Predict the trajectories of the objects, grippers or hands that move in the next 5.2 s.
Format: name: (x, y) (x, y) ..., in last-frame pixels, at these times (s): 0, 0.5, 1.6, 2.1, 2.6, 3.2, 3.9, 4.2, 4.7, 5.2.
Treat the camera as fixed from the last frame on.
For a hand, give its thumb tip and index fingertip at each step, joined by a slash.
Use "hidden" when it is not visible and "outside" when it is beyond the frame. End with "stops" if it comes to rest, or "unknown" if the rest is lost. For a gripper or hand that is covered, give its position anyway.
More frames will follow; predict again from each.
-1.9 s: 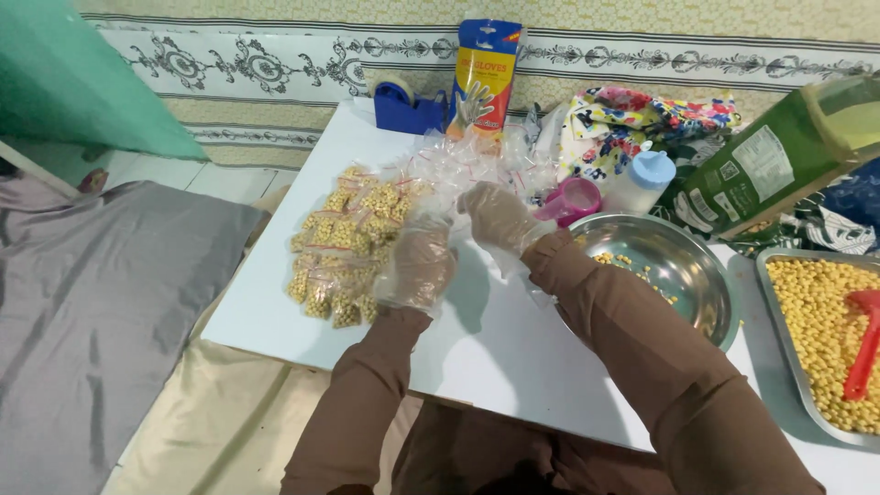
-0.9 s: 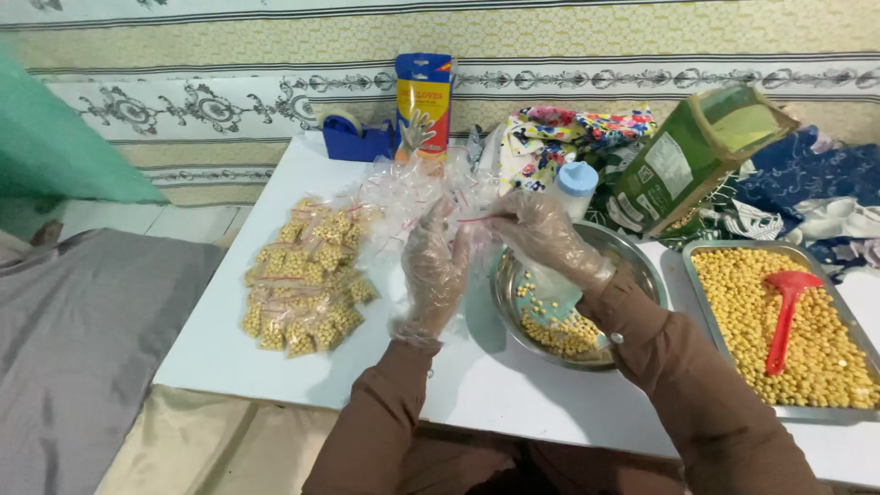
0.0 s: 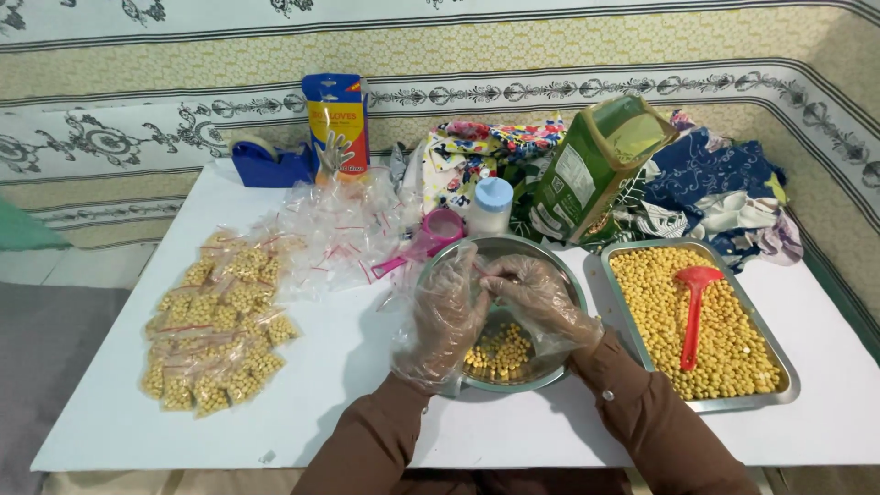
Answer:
small clear zip bag with red seal: (477, 279) (488, 283) (483, 286) (483, 287) (466, 287) (459, 282) (466, 287) (473, 289) (478, 296) (477, 297)
left hand: (487, 281)/(477, 244) (496, 294)/(493, 252) (494, 314)/(486, 264) (494, 317)/(487, 275) (483, 284)/(478, 253) (478, 282)/(468, 239) (496, 293)/(483, 256) (497, 298)/(486, 263) (514, 294)/(480, 265) (513, 293)/(488, 265)
right hand: (480, 279)/(478, 274) (493, 271)/(488, 287) (492, 280)/(485, 274) (479, 289)/(485, 278) (507, 300)/(503, 284) (487, 358)/(468, 332) (495, 352)/(487, 345) (510, 291)/(503, 283) (492, 282)/(481, 270) (486, 281)/(479, 271)

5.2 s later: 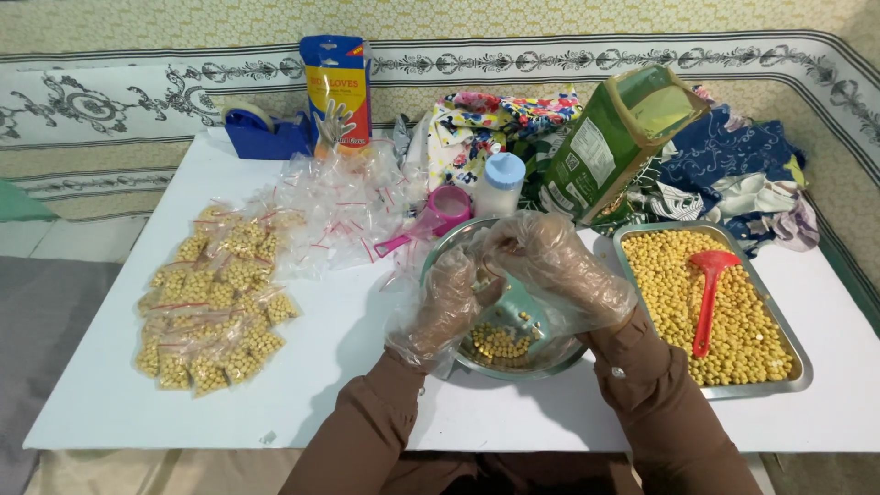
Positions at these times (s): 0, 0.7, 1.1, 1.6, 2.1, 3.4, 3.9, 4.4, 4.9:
small clear zip bag with red seal: (483, 276) (482, 275) (482, 271) (465, 260) (459, 256) (474, 271) (475, 274) (464, 261) (457, 252)
left hand: (520, 273)/(495, 243) (513, 275)/(504, 249) (528, 261)/(501, 236) (493, 261)/(472, 219) (488, 260)/(469, 221) (505, 275)/(493, 246) (511, 274)/(494, 247) (488, 256)/(481, 243) (481, 244)/(469, 229)
right hand: (494, 260)/(487, 249) (498, 261)/(488, 237) (488, 261)/(484, 240) (506, 252)/(501, 245) (492, 335)/(494, 304) (500, 264)/(489, 247) (487, 269)/(472, 255) (517, 273)/(505, 264) (496, 345)/(482, 350)

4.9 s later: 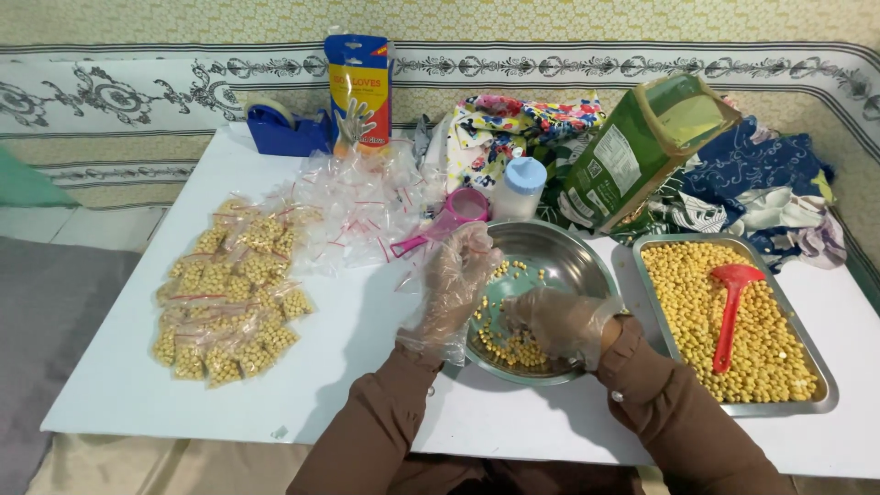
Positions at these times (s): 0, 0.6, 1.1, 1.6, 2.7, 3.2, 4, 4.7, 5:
small clear zip bag with red seal: (474, 256) (476, 257) (483, 261) (499, 278) (498, 283) (486, 268) (472, 250) (485, 263) (495, 276)
left hand: (499, 248)/(488, 233) (501, 257)/(485, 223) (511, 266)/(502, 240) (529, 276)/(523, 259) (514, 289)/(509, 261) (523, 270)/(512, 260) (498, 249)/(478, 214) (516, 273)/(505, 239) (527, 282)/(522, 253)
right hand: (510, 351)/(495, 355) (496, 362)/(490, 355) (517, 318)/(518, 317) (517, 281)/(506, 272) (517, 264)/(495, 255) (525, 256)/(515, 240) (492, 333)/(482, 334) (535, 301)/(524, 297) (531, 275)/(520, 268)

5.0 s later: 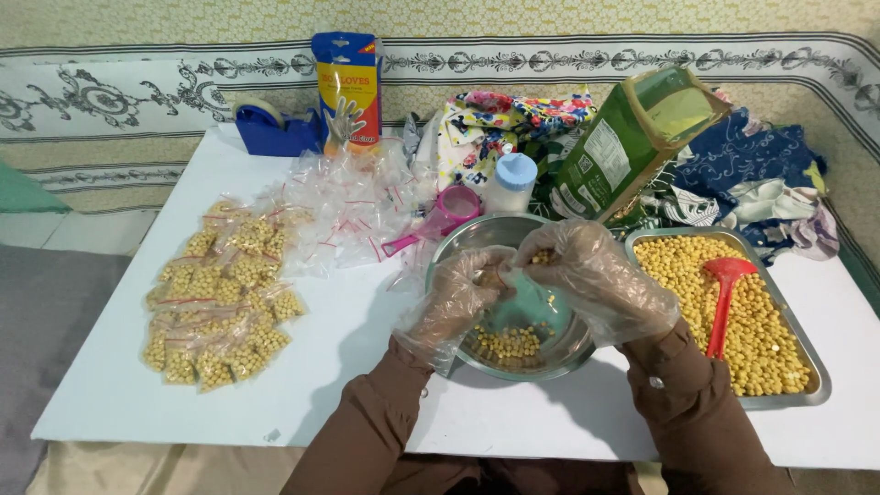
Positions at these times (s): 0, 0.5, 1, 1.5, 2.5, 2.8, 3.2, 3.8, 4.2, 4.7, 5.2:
small clear zip bag with red seal: (488, 276) (489, 278) (491, 279) (470, 255) (473, 256) (479, 260) (490, 273) (492, 276) (494, 275) (494, 273) (499, 267)
left hand: (520, 281)/(514, 252) (518, 290)/(507, 261) (521, 288)/(506, 261) (495, 251)/(482, 242) (506, 259)/(491, 233) (512, 266)/(495, 234) (520, 281)/(511, 246) (523, 284)/(511, 253) (523, 283)/(509, 256) (522, 272)/(514, 246) (520, 273)/(511, 251)
right hand: (524, 274)/(512, 268) (511, 276)/(502, 254) (502, 261)/(485, 251) (516, 284)/(508, 270) (512, 313)/(516, 318) (510, 307)/(516, 296) (511, 265)/(506, 256) (509, 264)/(500, 252) (509, 260)/(492, 248) (517, 263)/(506, 259) (514, 254)/(508, 247)

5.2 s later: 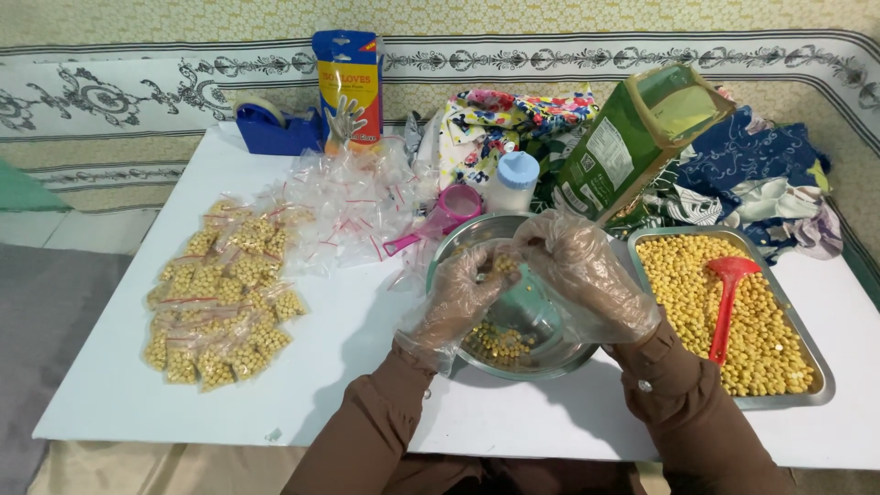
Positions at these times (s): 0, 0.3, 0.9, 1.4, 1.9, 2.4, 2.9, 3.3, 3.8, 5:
small clear zip bag with red seal: (500, 265) (504, 264) (500, 274) (492, 278) (457, 296) (338, 330) (271, 342) (296, 349) stops
small clear zip bag with red seal: hidden hidden hidden hidden hidden hidden hidden hidden (313, 247) (433, 246)
left hand: (521, 271)/(512, 249) (520, 269)/(514, 249) (502, 254)/(495, 253) (498, 249)/(492, 249) (455, 275)/(451, 269) (321, 310)/(318, 306) (261, 343)/(258, 351) (270, 318)/(263, 307) (299, 281)/(301, 271) (433, 263)/(424, 221)
right hand: (515, 252)/(509, 245) (520, 248)/(515, 236) (514, 255)/(512, 249) (504, 262)/(500, 254) (466, 272)/(461, 265) (341, 302)/(347, 296) (285, 310)/(294, 308) (300, 255)/(309, 261) (322, 256)/(322, 264) (444, 252)/(434, 221)

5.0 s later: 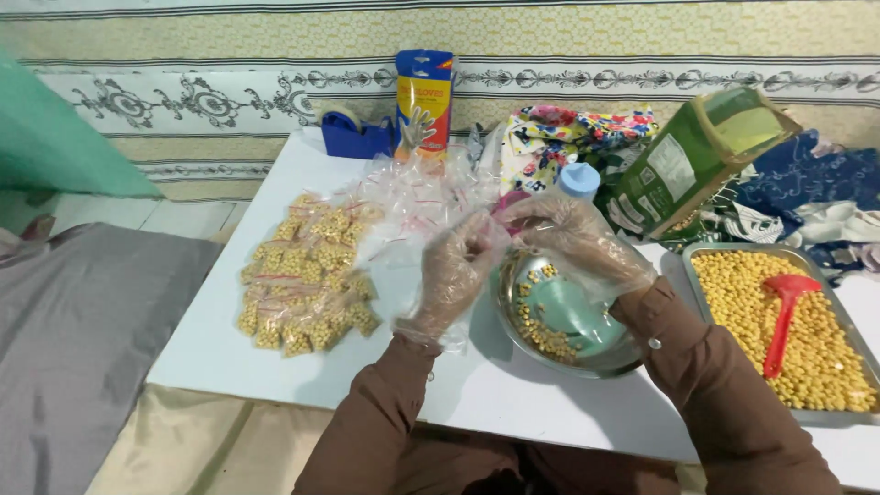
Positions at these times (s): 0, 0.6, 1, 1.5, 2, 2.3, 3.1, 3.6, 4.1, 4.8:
small clear zip bag with red seal: (494, 234) (548, 258) (551, 252) (557, 257) (550, 266) (556, 265) (554, 263) (550, 257) (551, 258) (540, 260)
left hand: (491, 250)/(485, 212) (548, 261)/(546, 265) (545, 265)/(546, 253) (540, 267)/(555, 247) (553, 291)/(550, 258) (557, 283)/(551, 252) (564, 298)/(553, 255) (537, 267)/(532, 230) (558, 293)/(557, 238) (559, 270)/(553, 245)
right hand: (505, 238)/(497, 211) (560, 256)/(551, 245) (567, 255)/(562, 244) (574, 258)/(568, 238) (550, 261)/(556, 249) (561, 256)/(557, 242) (568, 266)/(565, 240) (568, 259)/(568, 235) (561, 266)/(562, 237) (579, 255)/(579, 238)

